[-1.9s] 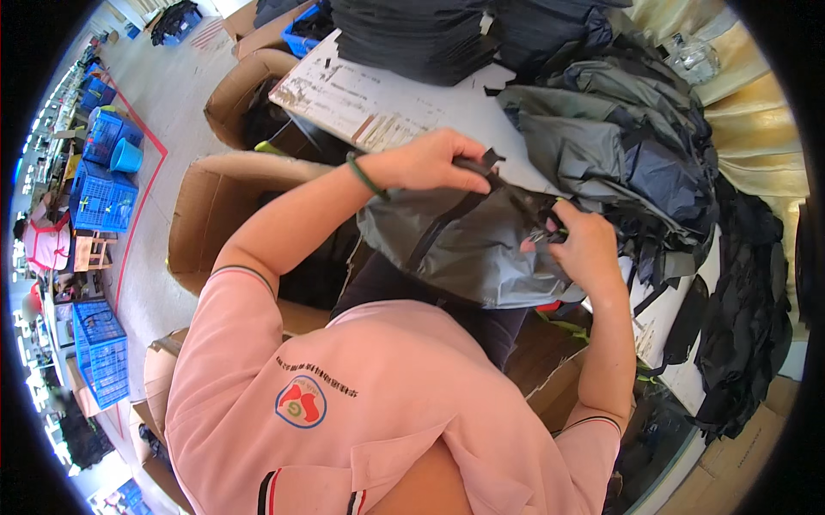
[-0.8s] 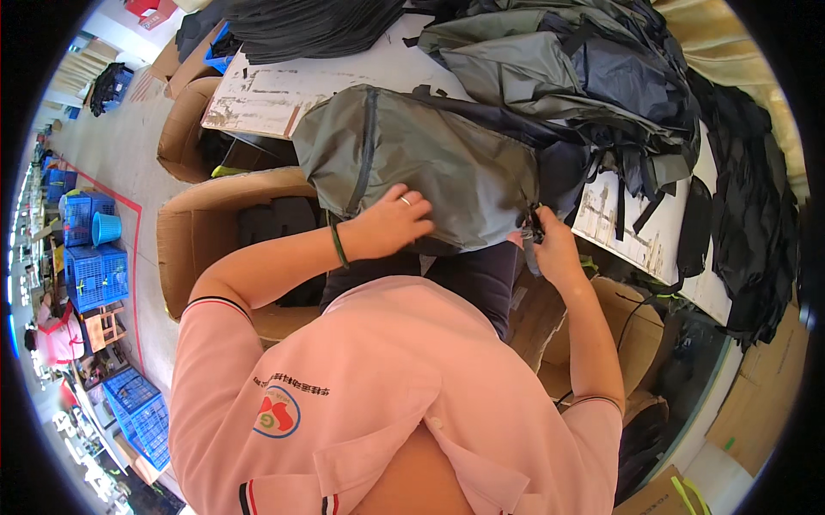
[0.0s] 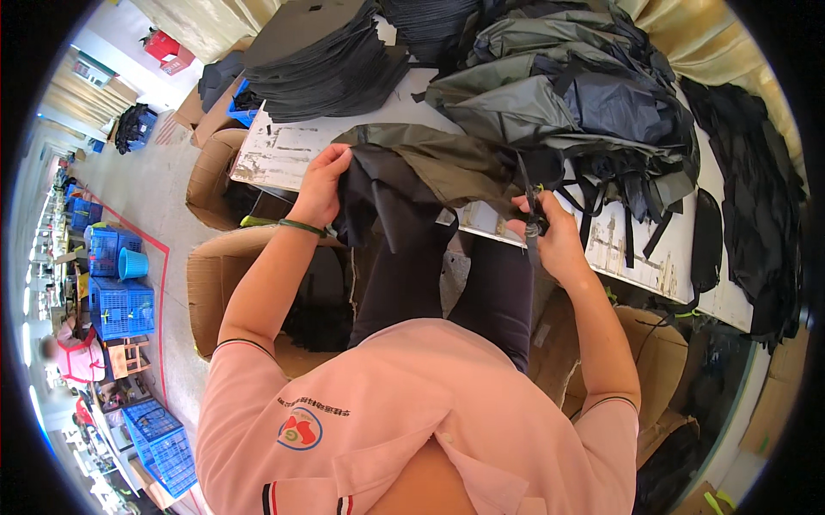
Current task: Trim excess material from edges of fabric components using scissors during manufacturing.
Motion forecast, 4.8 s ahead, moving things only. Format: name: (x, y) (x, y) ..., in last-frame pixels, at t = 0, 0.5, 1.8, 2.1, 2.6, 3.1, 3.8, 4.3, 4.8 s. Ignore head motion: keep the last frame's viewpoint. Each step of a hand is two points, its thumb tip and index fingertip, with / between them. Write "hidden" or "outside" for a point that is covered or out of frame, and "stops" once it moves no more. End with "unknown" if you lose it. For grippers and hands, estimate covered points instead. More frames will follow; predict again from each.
metal scissors with dark handles: (531, 210) (638, 169) (593, 192) (608, 217) (643, 288) (540, 219) (578, 217) (592, 221) (577, 215)
grey and navy fabric bag shell: (419, 174) (183, 156) hidden hidden hidden hidden hidden hidden hidden
grey and navy fabric bag shell: (548, 103) (548, 103) (460, 237) (472, 247) (495, 250) (453, 252) (467, 266) (463, 266) (455, 271)
left hand: (350, 153)/(353, 151) (128, 144)/(121, 145) (391, 245)/(371, 236) (396, 256)/(406, 259) (409, 282)/(403, 266) (352, 234)/(347, 226) (398, 227)/(393, 218) (383, 213)/(376, 209) (389, 257)/(389, 230)
right hand: (509, 228)/(528, 207) (616, 167)/(631, 171) (564, 189)/(568, 191) (575, 224)/(592, 219) (634, 297)/(645, 294) (549, 234)/(542, 208) (584, 238)/(583, 218) (593, 243)/(591, 220) (569, 234)/(583, 214)

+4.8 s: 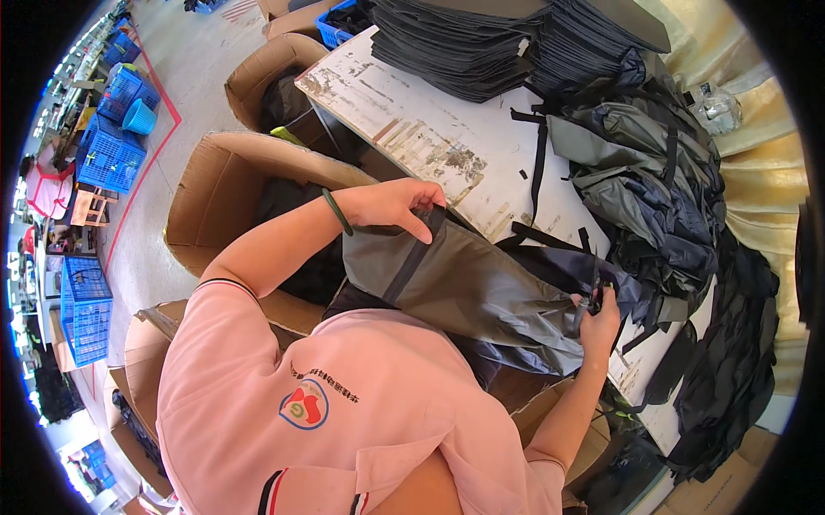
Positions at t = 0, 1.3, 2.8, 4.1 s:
metal scissors with dark handles: (594, 291) (515, 262) (570, 312) (656, 296)
grey and navy fabric bag shell: (474, 286) (470, 299) (495, 250) (287, 35)
left hand: (431, 246)/(442, 220) (450, 260)/(453, 236) (517, 215)/(526, 197) (367, 29)/(371, 20)
right hand: (580, 302)/(600, 293) (512, 299)/(545, 270) (551, 322)/(574, 316) (639, 288)/(657, 299)

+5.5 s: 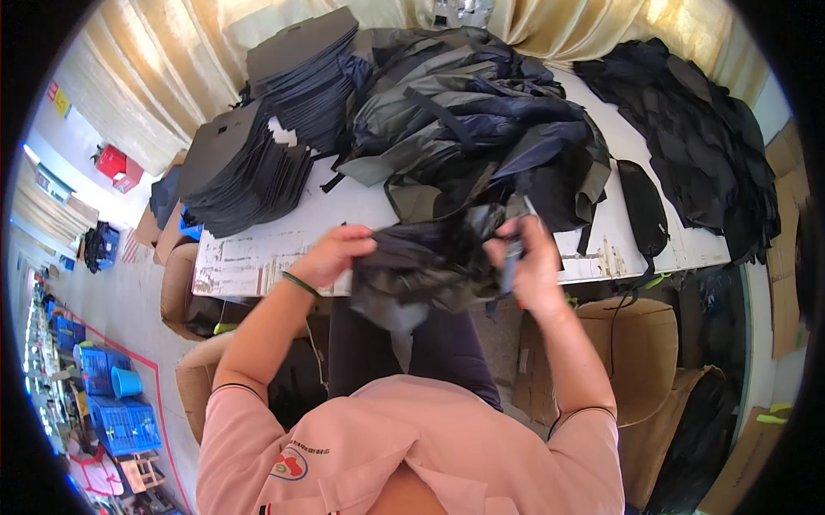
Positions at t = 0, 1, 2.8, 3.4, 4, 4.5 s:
metal scissors with dark handles: (516, 238) (564, 169) (484, 207) (537, 214) (523, 213) (393, 303)
grey and navy fabric bag shell: (425, 264) (360, 297) (401, 318) (443, 319) (438, 320) (419, 340)
left hand: (373, 243)/(379, 242) (218, 297)/(208, 299) (317, 303)/(311, 295) (331, 330)/(326, 323) (335, 335)/(332, 325) (341, 332)/(342, 324)
right hand: (494, 245)/(510, 236) (526, 195)/(533, 177) (467, 243)/(478, 228) (524, 233)/(534, 222) (513, 234)/(525, 213) (410, 325)/(407, 285)

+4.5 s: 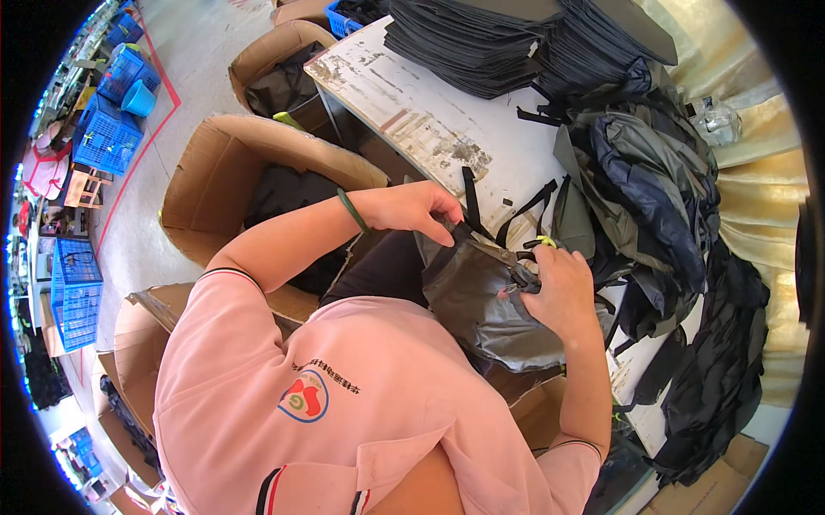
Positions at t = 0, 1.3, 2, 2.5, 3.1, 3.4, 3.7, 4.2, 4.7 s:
metal scissors with dark handles: (516, 268) (509, 269) (616, 285) (633, 298) (548, 334) (555, 329) (634, 322) (657, 288) (693, 323)
grey and navy fabric bag shell: (490, 306) (491, 315) (518, 260) (535, 233) (545, 238) (539, 233) (359, 87) (313, 33) hidden
grey and navy fabric bag shell: hidden hidden hidden hidden hidden hidden (630, 210) (630, 210) (638, 225)
left hand: (448, 244)/(454, 237) (458, 262)/(466, 250) (521, 145)/(531, 134) (512, 167)/(518, 147) (483, 214)/(512, 189) (460, 176)/(473, 169) outside (451, 112)/(461, 99) (570, 215)/(576, 207)
right hand: (509, 295)/(543, 269) (512, 306)/(539, 281) (598, 290)/(612, 285) (620, 306)/(634, 294) (541, 348)/(560, 334) (546, 345)/(563, 330) (613, 317)/(625, 322) (639, 292)/(652, 297) (676, 309)/(687, 312)

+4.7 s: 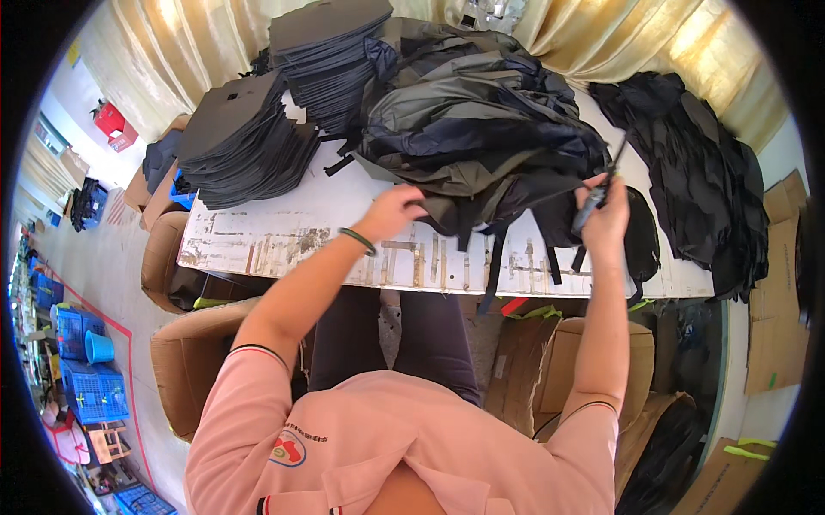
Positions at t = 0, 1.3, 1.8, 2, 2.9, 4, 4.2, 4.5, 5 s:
metal scissors with dark handles: (606, 183) (489, 191) (500, 249) (499, 266) (530, 226) (377, 258) (376, 258) (387, 263) (397, 268)
grey and navy fabric bag shell: (483, 161) (383, 255) (388, 264) (389, 266) (378, 277) (366, 298) stops
left hand: (420, 212)/(421, 201) (284, 241)/(276, 222) (327, 261)/(323, 234) (316, 256)/(313, 235) (269, 255)/(266, 242) (323, 277)/(317, 262) (325, 281)/(319, 266) (327, 285)/(316, 270) (328, 284)/(322, 272)
right hand: (578, 189)/(591, 181) (474, 208)/(488, 190) (502, 263)/(509, 246) (475, 280)/(504, 251) (505, 235)/(519, 225) (392, 294)/(406, 254) (392, 290)/(405, 254) (405, 293)/(413, 257) (411, 293)/(418, 261)

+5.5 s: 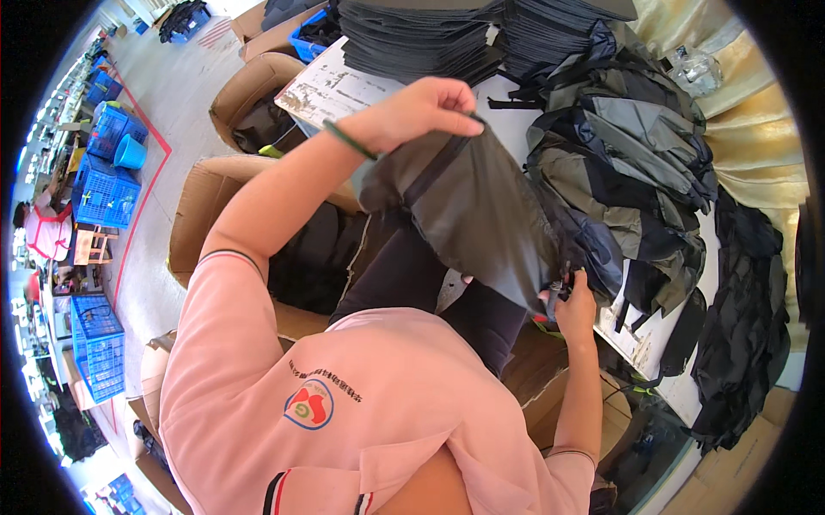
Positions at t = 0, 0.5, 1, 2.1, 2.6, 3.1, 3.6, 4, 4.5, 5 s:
metal scissors with dark handles: (563, 281) (665, 223) (616, 269) (573, 254) (579, 263) (599, 245) (584, 276) stops
grey and navy fabric bag shell: (483, 212) (529, 166) (520, 189) (498, 180) (499, 179) (492, 185) stops
left hand: (479, 134)/(472, 125) (491, 63)/(482, 52) (545, 212)/(554, 198) (532, 248)/(539, 234) (533, 253)/(540, 239) (537, 268)/(543, 254) (535, 270)/(544, 259) stops
right hand: (551, 294)/(572, 278) (646, 223)/(664, 223) (600, 267)/(615, 260) (555, 261)/(571, 255) (562, 262)/(578, 255) (569, 255)/(583, 248) (596, 307)/(614, 285) (592, 311)/(614, 290) stops

